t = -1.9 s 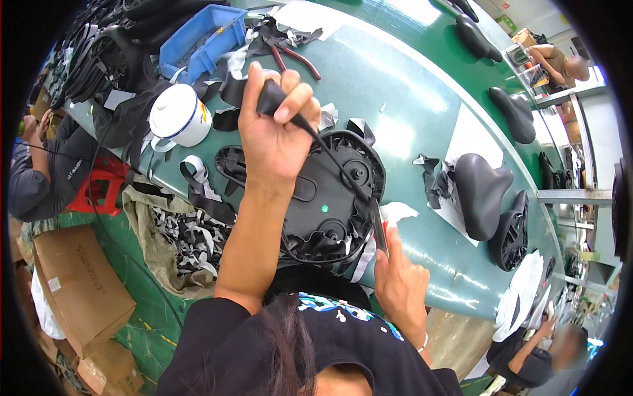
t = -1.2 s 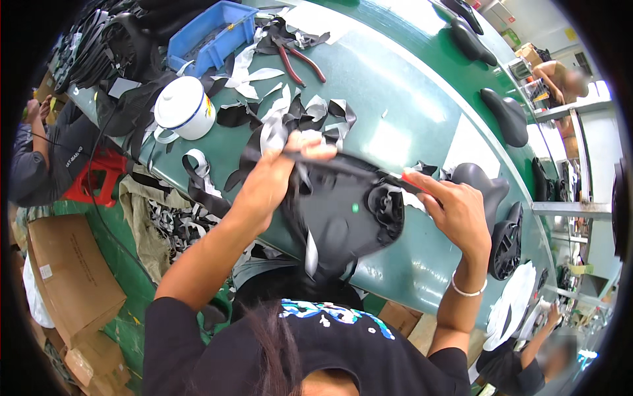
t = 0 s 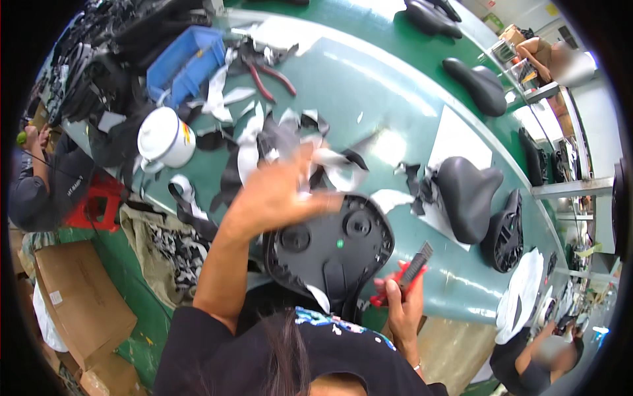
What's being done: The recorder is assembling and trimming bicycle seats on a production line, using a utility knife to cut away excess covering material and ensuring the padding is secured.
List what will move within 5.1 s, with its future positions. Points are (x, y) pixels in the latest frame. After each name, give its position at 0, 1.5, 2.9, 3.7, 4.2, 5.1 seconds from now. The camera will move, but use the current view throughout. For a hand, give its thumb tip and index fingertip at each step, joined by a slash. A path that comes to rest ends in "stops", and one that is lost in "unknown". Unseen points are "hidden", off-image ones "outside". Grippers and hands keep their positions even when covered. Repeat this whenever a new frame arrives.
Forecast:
red utility knife: (408, 274) (402, 57) (395, 206) (380, 206) (377, 192) (366, 224)
black bicycle seat with plain underside: (431, 18) outside (295, 199) (269, 239) (282, 252) (284, 220)
black and white strip of seat covering: hidden hidden hidden hidden (338, 192) (316, 122)
left hand: (315, 192)/(307, 166) (318, 91)/(317, 81) (272, 147)/(276, 153) (247, 211)/(243, 198) (336, 204)/(332, 190) (315, 135)/(299, 135)
right hand: (384, 283)/(394, 262) (402, 64)/(400, 50) (396, 219)/(404, 189) (363, 224)/(388, 188) (369, 218)/(383, 180) (375, 243)/(373, 211)

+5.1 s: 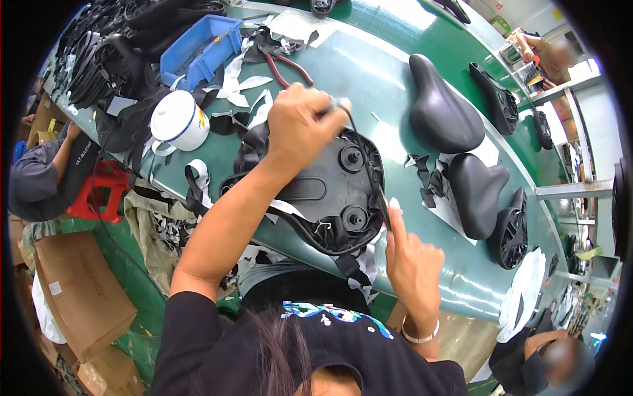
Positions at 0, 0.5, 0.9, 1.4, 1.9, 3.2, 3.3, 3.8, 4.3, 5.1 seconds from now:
red utility knife: (387, 213) (388, 190) (407, 236) (396, 285) (426, 207) (404, 238) (420, 229) (394, 215) (392, 189) (389, 205)
black bicycle seat with plain underside: (321, 193) (343, 236) (341, 244) (353, 247) (334, 227) outside stops
black bicycle seat with green sticker: (497, 99) (497, 99) (497, 99) (497, 99) (497, 99) (395, 159) (370, 177) (341, 193) (321, 218) (324, 210)
black and white strip of seat covering: (341, 111) (253, 159) (348, 187) (313, 92) (329, 120) hidden hidden hidden hidden hidden
left hand: (342, 122)/(325, 121) (178, 149)/(217, 208) (340, 191)/(339, 174) (234, 16)/(297, 37) (336, 174)/(322, 174) (367, 128)/(364, 126) (358, 134)/(348, 129) (338, 141)/(329, 138) (294, 174)/(279, 159) (367, 147)/(351, 164)
right hand: (395, 233)/(394, 200) (421, 205)/(392, 187) (425, 258)/(416, 227) (396, 307)/(411, 280) (402, 224)/(431, 192) (391, 246)/(397, 226) (410, 239)/(422, 218) (395, 249)/(398, 218) (388, 207)/(413, 171) (399, 234)/(397, 204)

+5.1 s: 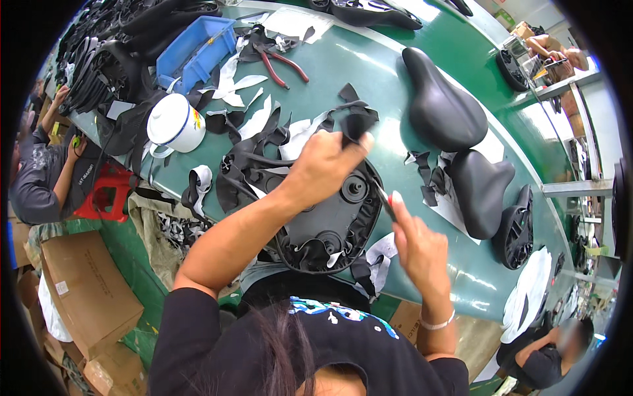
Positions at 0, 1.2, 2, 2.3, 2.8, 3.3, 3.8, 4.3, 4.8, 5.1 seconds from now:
red utility knife: (387, 203) (385, 206) (385, 288) (441, 251) (513, 84) (482, 49) (475, 116) (392, 189) (381, 259) (407, 182)
black bicycle seat with green sticker: (318, 210) (324, 241) (338, 249) (327, 232) outside stops
black bicycle seat with green sticker: (510, 69) (510, 69) (510, 69) (510, 69) (510, 69) (461, 14) (421, 52) (327, 174) (299, 208) (301, 221)
black and white strip of seat covering: (356, 127) (235, 142) (261, 94) (334, 106) (387, 120) stops
left hand: (362, 145)/(346, 162) (226, 112)/(249, 164) (301, 76)/(313, 101) (330, 171)/(326, 168) (386, 102)/(377, 104) (377, 116)/(372, 113) (344, 66)/(368, 82) (342, 114)/(337, 116) (275, 153)/(279, 143) (263, 175)/(251, 158)
right hand: (397, 233)/(394, 202) (416, 222)/(392, 197) (388, 303)/(401, 277) (432, 254)/(443, 240) (501, 82)/(504, 79) (473, 44)/(480, 43) (465, 117)/(461, 107) (417, 213)/(407, 181) (380, 268)/(395, 238) (398, 194)/(411, 167)

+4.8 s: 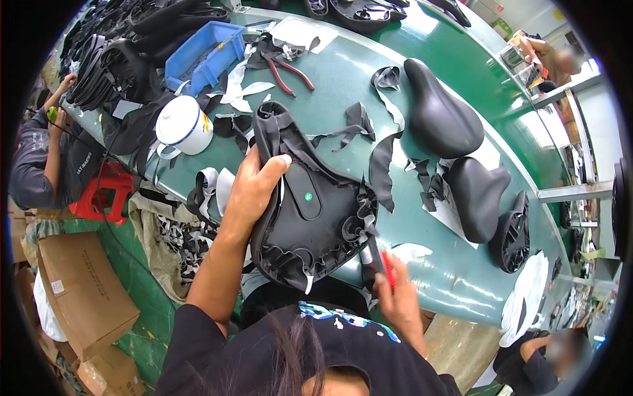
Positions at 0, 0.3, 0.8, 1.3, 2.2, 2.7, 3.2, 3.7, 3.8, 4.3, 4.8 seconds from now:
red utility knife: (383, 263) (410, 188) (413, 233) (385, 230) (408, 233) (408, 250) (467, 227) (457, 135) (452, 133) (419, 232) (382, 208)
black bicycle seat with green sticker: (309, 210) (309, 223) (314, 231) (304, 228) (327, 227) (347, 229) (348, 222) (367, 42) stops
black bicycle seat with green sticker: (442, 116) (442, 116) (442, 116) (442, 116) (442, 116) (442, 116) (442, 116) (442, 116) (443, 103) (308, 197) (315, 194)
black and white strip of seat covering: (390, 134) (390, 134) (390, 134) (390, 134) (390, 134) (390, 134) (390, 134) (403, 172) (373, 193) hidden hidden
black and white strip of seat covering: hidden hidden (332, 197) (325, 142) (214, 159) (389, 136) hidden hidden hidden hidden hidden
left hand: (285, 157)/(287, 148) (271, 179)/(259, 162) (361, 206)/(345, 206) (348, 164)/(349, 161) (134, 101)/(159, 128) (390, 131)/(395, 145) (338, 158)/(332, 153) (350, 242)/(361, 238) (308, 284)/(315, 274) (300, 133)/(312, 136) (329, 144)/(324, 138)
right hand: (382, 273)/(397, 243) (400, 200)/(414, 174) (402, 246)/(415, 214) (390, 253)/(398, 221) (421, 248)/(410, 219) (414, 275)/(416, 244) (454, 223)/(464, 204) (456, 122)/(457, 118) (448, 125)/(450, 121) (401, 246)/(413, 216) (400, 238)/(388, 207)

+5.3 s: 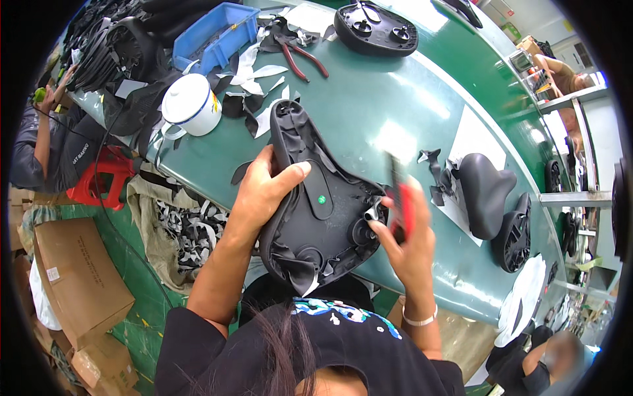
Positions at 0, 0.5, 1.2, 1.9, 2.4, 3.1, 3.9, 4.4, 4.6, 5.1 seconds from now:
red utility knife: (401, 203) (408, 189) (396, 206) (375, 228) (393, 204) (408, 235) (471, 248) (476, 226) (338, 251) (417, 190)
black bicycle seat with green sticker: (316, 213) (319, 204) (316, 202) (311, 179) (315, 177) (335, 231) (364, 184) (429, 16) stops
black bicycle seat with plain underside: (485, 193) (485, 193) (485, 193) (485, 193) (485, 193) (485, 193) (485, 193) (479, 174) (373, 168) (336, 175)
black and white strip of seat covering: hidden (364, 186) (369, 173) (327, 103) (361, 125) (374, 171) (380, 205) (382, 223) hidden hidden
left hand: (303, 164)/(296, 153) (361, 193)/(353, 184) (370, 165)/(356, 159) (319, 63)/(324, 78) (357, 128)/(350, 120) (365, 178)/(365, 150) (350, 115)/(340, 121) (386, 142)/(386, 151) (361, 107)/(361, 114) (358, 122)/(349, 121)
right hand: (380, 222)/(410, 184) (401, 209)/(417, 171) (405, 230)/(406, 192) (385, 249)/(391, 211) (404, 225)/(403, 191) (422, 258)/(415, 223) (460, 243)/(473, 229) (461, 216)/(476, 206) (366, 249)/(362, 232) (424, 209)/(408, 178)

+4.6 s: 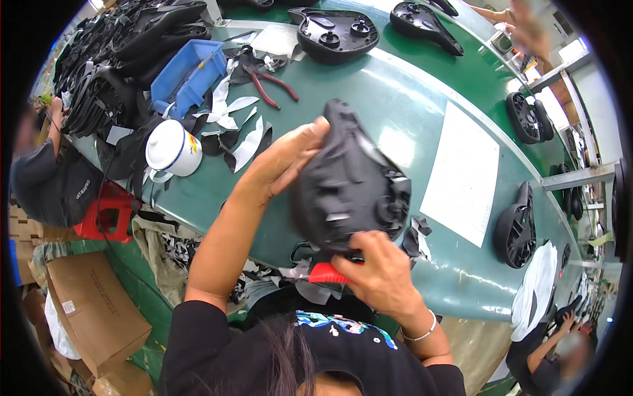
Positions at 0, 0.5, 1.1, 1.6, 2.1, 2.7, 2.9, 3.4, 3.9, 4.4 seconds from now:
red utility knife: (322, 273) (397, 203) (405, 225) (379, 190) (376, 249) (362, 227) (384, 199) (381, 215) (372, 278) (384, 224)
black bicycle seat with plain underside: (348, 188) (312, 199) (298, 226) (305, 231) (310, 227) (303, 202) (311, 203) (312, 195) (318, 237) (314, 236)
black and white strip of seat covering: hidden hidden hidden (358, 206) (316, 151) (273, 120) (279, 128) (293, 152) (289, 268) (247, 240)
left hand: (324, 130)/(332, 133) (322, 146)/(319, 143) (271, 181)/(272, 171) (342, 207)/(339, 199) (304, 155)/(305, 176) (262, 93)/(283, 105) (291, 185)/(288, 155) (290, 202)/(275, 162) (336, 296)/(308, 250) (304, 265)/(282, 234)
right hand: (351, 269)/(343, 253) (408, 220)/(383, 193) (373, 244)/(397, 208) (367, 216)/(386, 174) (385, 272)/(384, 238) (384, 245)/(379, 210) (401, 220)/(385, 190) (383, 239)/(386, 204) (367, 295)/(383, 265) (371, 247)/(397, 208)

